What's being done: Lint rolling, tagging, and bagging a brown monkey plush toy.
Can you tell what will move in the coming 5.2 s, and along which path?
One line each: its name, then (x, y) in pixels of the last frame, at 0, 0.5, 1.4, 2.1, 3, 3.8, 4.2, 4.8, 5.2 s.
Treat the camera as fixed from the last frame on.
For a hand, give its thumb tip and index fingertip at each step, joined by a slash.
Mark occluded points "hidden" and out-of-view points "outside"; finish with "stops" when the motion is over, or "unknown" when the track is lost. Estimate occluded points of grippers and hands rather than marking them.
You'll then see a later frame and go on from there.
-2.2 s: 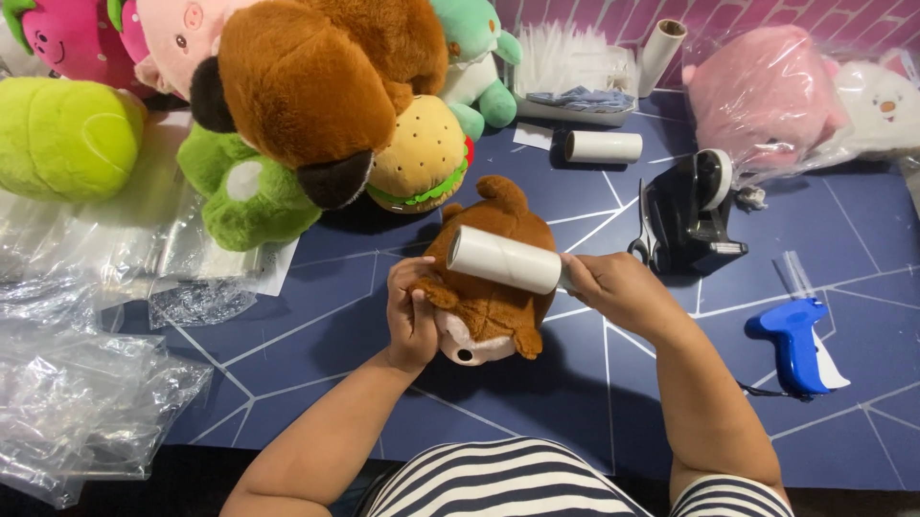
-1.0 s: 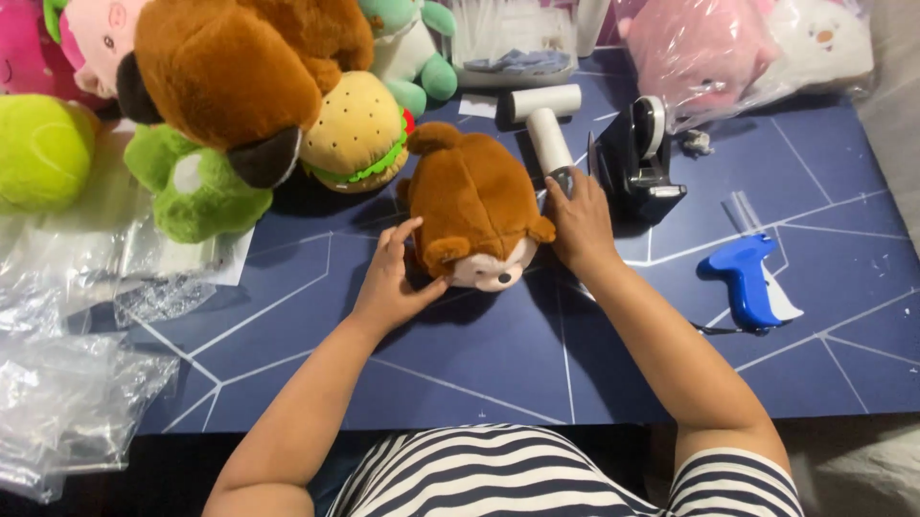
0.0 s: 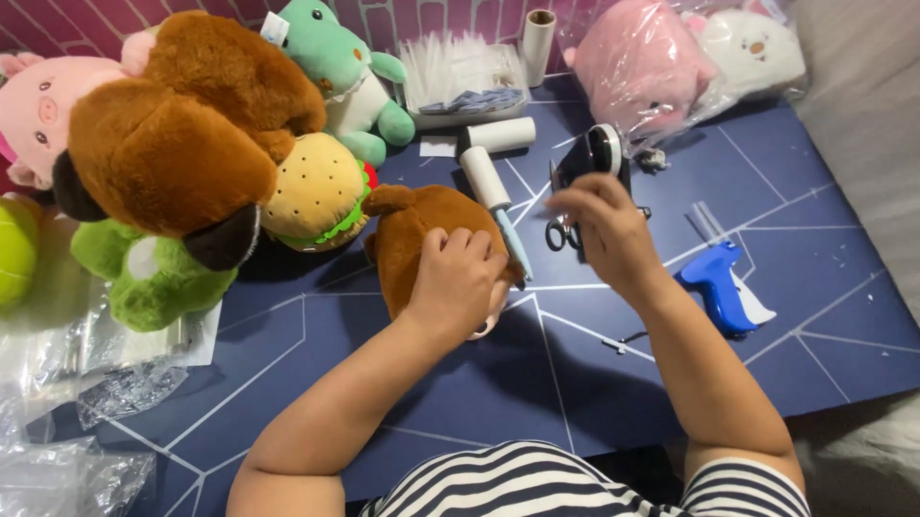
blue tagging gun: (719, 284) (719, 284) (684, 288) (530, 333) (662, 331) (533, 335) (531, 336) (516, 320) (521, 329)
small paper hang tag: hidden (504, 277) (493, 290) (498, 281) (589, 288) (507, 287) (499, 290) (498, 286) (492, 280)
left hand: (498, 279)/(498, 262) (499, 260)/(491, 266) (484, 289)/(485, 266) (479, 292)/(484, 270) (482, 296)/(492, 269) (474, 291)/(480, 258) (478, 282)/(477, 270) (471, 298)/(480, 282) (461, 284)/(469, 268)
right hand: (579, 198)/(547, 201) (514, 270)/(512, 237) (693, 313)/(703, 272) (527, 321)/(527, 303) (637, 334)/(636, 314) (525, 339)/(529, 302) (524, 340)/(526, 302) (504, 316)/(510, 292) (503, 332)/(510, 292)

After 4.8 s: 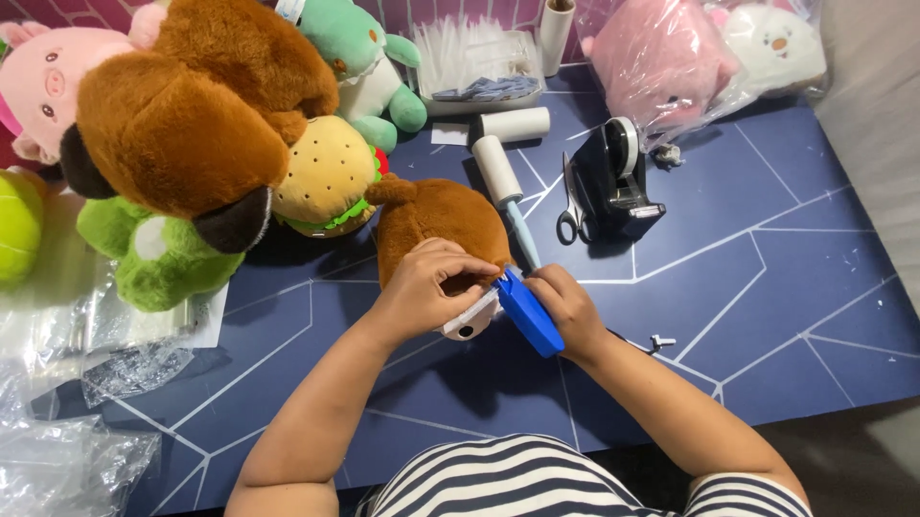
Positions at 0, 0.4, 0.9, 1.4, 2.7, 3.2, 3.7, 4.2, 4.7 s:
brown monkey plush toy: (440, 244) (434, 240) (441, 235) (455, 239) (445, 231) (452, 228) (508, 282) (501, 252) (560, 327)
blue tagging gun: (529, 312) (535, 321) (687, 301) (666, 335) stops
small paper hang tag: (506, 277) (501, 271) (515, 268) (532, 262) hidden hidden hidden hidden hidden
clear plastic bag: hidden hidden hidden hidden hidden (288, 316) (314, 404) (183, 366) (301, 371)
left hand: (483, 288)/(493, 272) (474, 274)/(483, 257) (483, 310)/(489, 251) (5, 357)/outside unknown
right hand: (514, 307)/(520, 283) (513, 323)/(522, 283) (687, 325)/(724, 293) (613, 288)/(619, 280) (453, 295)/(446, 269) (464, 314)/(481, 223) (583, 310)/(577, 270) (528, 330)/(547, 248) (594, 379)/(616, 331)

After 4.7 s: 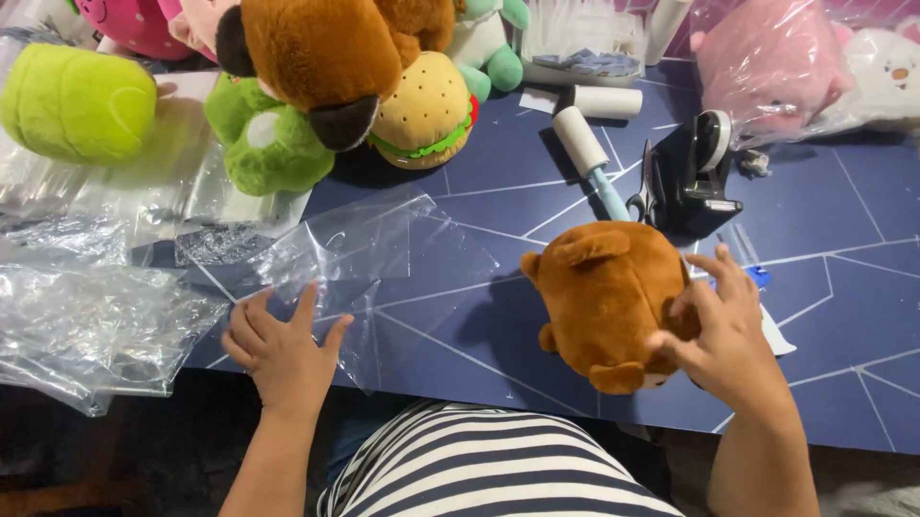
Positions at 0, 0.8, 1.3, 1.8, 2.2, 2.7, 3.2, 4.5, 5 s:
brown monkey plush toy: (611, 304) (645, 308) (623, 335) (594, 352) (500, 329) (496, 332) (488, 334) (493, 251) (500, 248)
small paper hang tag: hidden hidden hidden hidden hidden hidden hidden (532, 268) (544, 306)
clear plastic bag: (367, 280) (411, 324) (393, 280) (374, 270) (379, 268) (391, 249) (456, 246) (521, 191) (514, 200)
left hand: (356, 319)/(324, 290) (294, 300)/(320, 296) (431, 304)/(451, 285) (432, 287)/(433, 282) (457, 294)/(460, 279) (443, 276)/(461, 263) (439, 333)/(430, 289) (453, 251)/(449, 245) (439, 237)/(446, 222)
right hand: (642, 347)/(672, 311) (673, 330)/(682, 221) (621, 334)/(612, 246) (627, 355)/(585, 269) (529, 348)/(490, 268) (479, 319)/(472, 219) (523, 296)/(509, 282) (540, 269)/(577, 225) (541, 283)/(567, 224)

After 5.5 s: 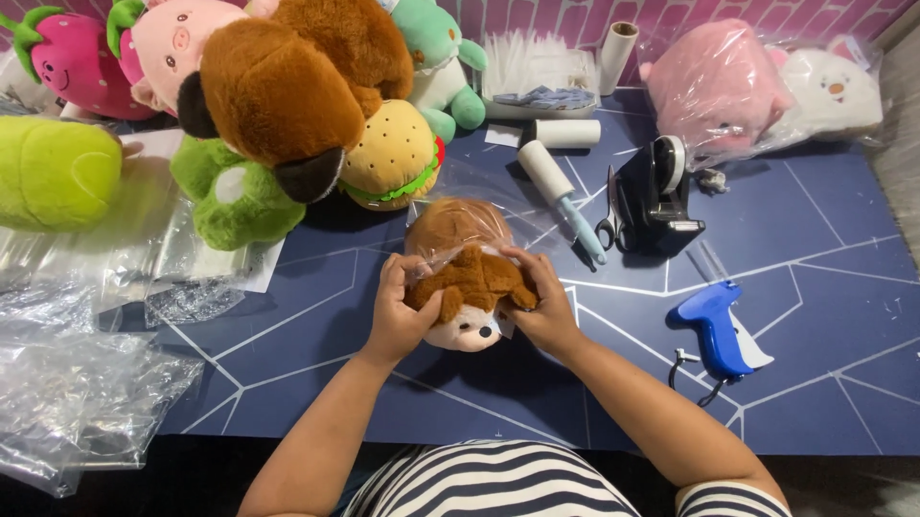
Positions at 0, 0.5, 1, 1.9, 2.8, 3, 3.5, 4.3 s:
brown monkey plush toy: (463, 273) (458, 260) (467, 251) (474, 237) (506, 224) (483, 210) (487, 186) (502, 207)
clear plastic bag: (471, 230) (465, 232) (473, 220) (478, 218) (507, 220) (483, 211) (489, 196) (498, 217)
left hand: (443, 290)/(425, 281) (449, 317)/(415, 315) (460, 299)/(430, 275) (470, 278)/(465, 289) (471, 288)/(466, 284) (477, 276)/(465, 291) (475, 247)/(461, 275) (426, 264)/(427, 268)
right hand: (499, 307)/(503, 249) (501, 292)/(518, 266) (507, 269)/(510, 253) (505, 288)/(482, 274) (524, 306)/(501, 303) (526, 294)/(555, 291) (584, 269)/(576, 230) (566, 298)/(541, 297)

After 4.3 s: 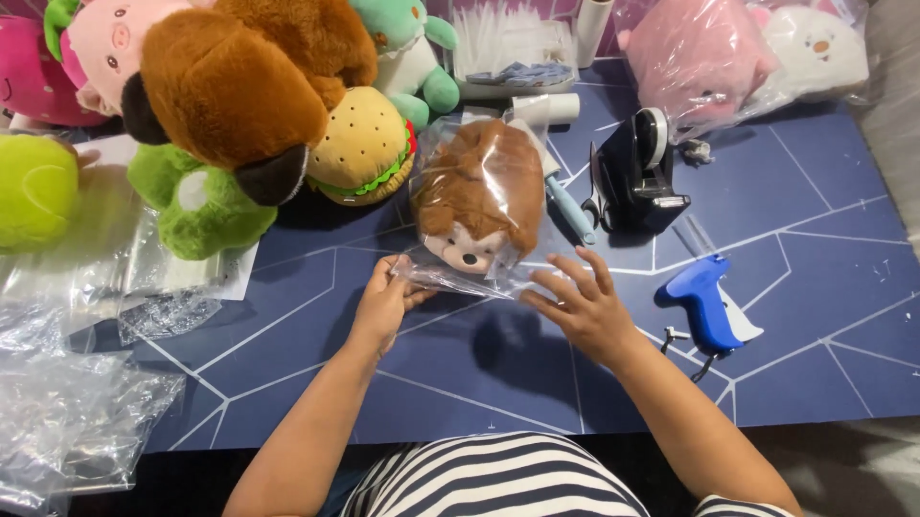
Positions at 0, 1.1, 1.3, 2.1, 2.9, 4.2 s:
brown monkey plush toy: (480, 197) (471, 238) (471, 238) (471, 238) (471, 238) (483, 211)
clear plastic bag: (479, 205) (474, 249) (476, 245) (478, 245) (472, 244) (487, 218)
left hand: (407, 260)/(409, 263) (400, 356)/(443, 319) (406, 360)/(436, 339) (396, 346)/(420, 351) (413, 332)/(399, 340) (484, 295)/(493, 296)
right hand: (552, 286)/(527, 287) (569, 338)/(554, 338) (570, 345)/(553, 341) (575, 331)/(555, 333) (537, 324)/(548, 333) (675, 198)/(675, 219)

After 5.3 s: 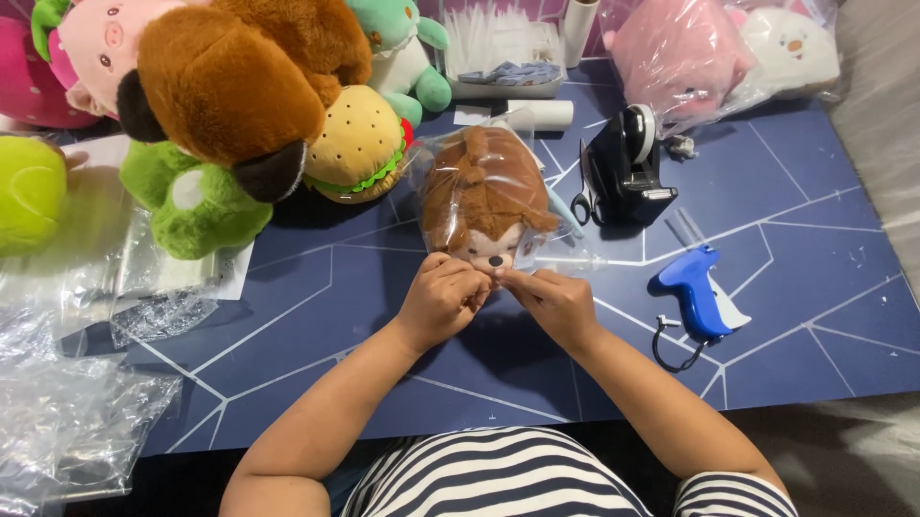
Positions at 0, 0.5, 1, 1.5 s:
clear plastic bag: (486, 204) (482, 212) (485, 225) (485, 225)
left hand: (482, 286)/(476, 304) (484, 293)/(479, 304) (388, 294)/(375, 258) (400, 306)/(381, 268)
right hand: (508, 279)/(507, 267) (506, 290)/(518, 290) (602, 278)/(599, 263) (583, 294)/(573, 265)

